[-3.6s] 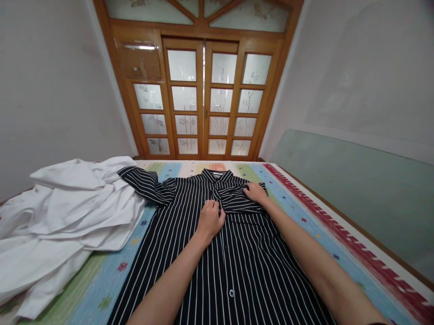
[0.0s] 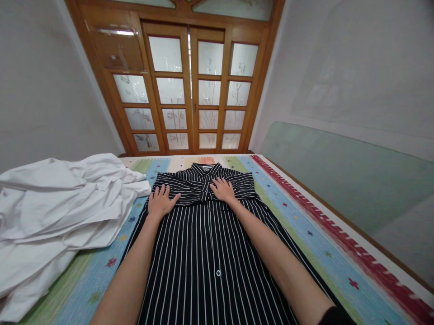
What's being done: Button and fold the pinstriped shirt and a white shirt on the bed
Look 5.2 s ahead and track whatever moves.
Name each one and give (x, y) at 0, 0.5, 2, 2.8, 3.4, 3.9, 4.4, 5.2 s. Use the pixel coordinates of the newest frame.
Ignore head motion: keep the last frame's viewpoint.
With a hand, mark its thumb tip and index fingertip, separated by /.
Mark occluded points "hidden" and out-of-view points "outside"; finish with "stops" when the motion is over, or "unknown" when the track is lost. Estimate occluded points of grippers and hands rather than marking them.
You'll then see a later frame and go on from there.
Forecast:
black pinstriped shirt: (212, 237) (211, 235) (211, 235) (214, 255) (215, 264) (215, 262) (215, 263) (211, 245)
left hand: (178, 194)/(167, 186) (180, 194)/(167, 186) (192, 194)/(188, 187) (146, 259)/(146, 235) outside/(121, 295) unknown
right hand: (211, 184)/(213, 181) (217, 183)/(221, 179) (217, 191)/(219, 182) (265, 241)/(262, 222) (330, 310)/(315, 261) outside/(319, 297) (306, 278)/(290, 259) (282, 222)/(273, 212)

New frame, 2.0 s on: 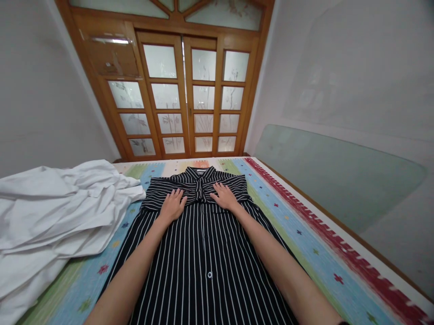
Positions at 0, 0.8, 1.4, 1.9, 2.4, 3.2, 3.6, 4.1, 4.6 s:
black pinstriped shirt: (205, 238) (207, 258) (206, 266) (207, 264) (206, 265) (202, 248) (203, 246) (202, 243) (208, 263)
left hand: (185, 198)/(182, 191) (138, 264)/(139, 240) outside/(112, 302) unknown
right hand: (210, 194)/(213, 185) (256, 241)/(254, 222) (315, 305)/(302, 258) (326, 318)/(305, 293) (292, 275)/(279, 258) (270, 222)/(264, 212) (260, 219)/(259, 212) (265, 210)/(267, 212) (279, 225)/(279, 226)

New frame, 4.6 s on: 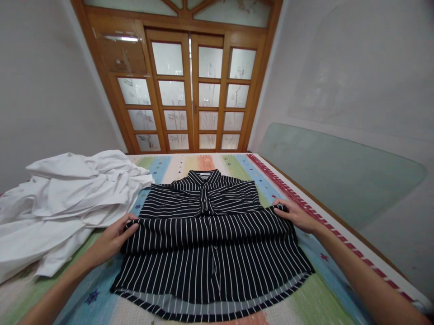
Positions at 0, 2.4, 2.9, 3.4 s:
black pinstriped shirt: (210, 237) (211, 251) (211, 251) (209, 242)
left hand: (141, 225)/(139, 226) (128, 269)/(116, 256) (131, 268)/(132, 244) (121, 260)/(128, 245)

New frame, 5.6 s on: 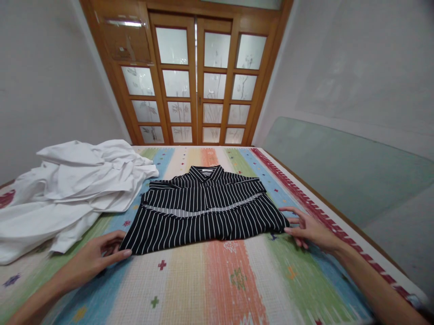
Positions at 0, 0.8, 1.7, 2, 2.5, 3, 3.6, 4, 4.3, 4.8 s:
left hand: (131, 251)/(129, 251) (130, 249)/(129, 238) (135, 225)/(140, 211) (147, 216)/(153, 208) (144, 207)/(152, 204) (154, 178)/(154, 177) (171, 185)/(171, 174) (186, 175)/(172, 168) (186, 173)/(171, 168) (172, 178)/(169, 175)
right hand: (283, 228)/(277, 211) (285, 226)/(283, 215) (278, 210)/(275, 204) (269, 202)/(262, 196) (262, 189)/(258, 189) (249, 173)/(252, 173) (236, 184)/(234, 174) (228, 177)/(234, 173) (227, 175)/(235, 172) (244, 175)/(246, 173)

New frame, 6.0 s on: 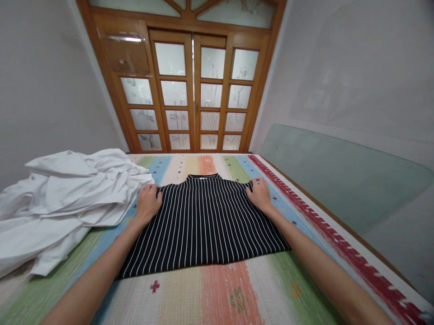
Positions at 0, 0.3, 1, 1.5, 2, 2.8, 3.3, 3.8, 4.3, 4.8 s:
black pinstriped shirt: (204, 222) (203, 222) (204, 222) (202, 221) (203, 223) (205, 224) (205, 224) (224, 224) (221, 229) (212, 226)
left hand: (161, 193)/(162, 190) (204, 233)/(204, 213) (166, 255)/(169, 225) (178, 248)/(177, 225) (217, 258)/(213, 223) (215, 261)/(213, 223) (216, 263)/(217, 226) (214, 243)/(215, 227) (198, 217)/(199, 210) (182, 200)/(171, 184)
right hand: (248, 188)/(248, 183) (224, 227)/(219, 210) (256, 235)/(255, 214) (246, 233)/(251, 209) (219, 260)/(211, 224) (199, 186)/(204, 178) (202, 186)/(203, 177) (226, 188)/(230, 179) (239, 195)/(245, 184) (238, 192)/(245, 180)

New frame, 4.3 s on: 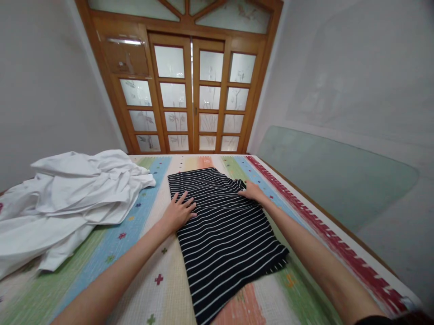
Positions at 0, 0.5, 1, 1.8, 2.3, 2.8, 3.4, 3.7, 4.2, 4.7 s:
black pinstriped shirt: (220, 226) (211, 224) (211, 225) (209, 222) (211, 215) (221, 193) (206, 218) (210, 219) stops
left hand: (198, 215)/(199, 208) (182, 199)/(171, 183) (186, 204)/(183, 190) (178, 197)/(179, 193) (175, 188)/(173, 188) (180, 189)/(175, 188) (163, 202)/(163, 205) (189, 205)/(189, 198) (212, 274)/(220, 228) (190, 215)/(190, 202)
right hand: (237, 193)/(243, 183) (236, 191)/(243, 179) (236, 198)/(231, 189) (235, 192)/(232, 183) (241, 179)/(241, 175) (264, 145)/(266, 138) (212, 183)/(213, 177) (206, 188)/(209, 184) (226, 187)/(225, 182) (227, 241)/(219, 222)

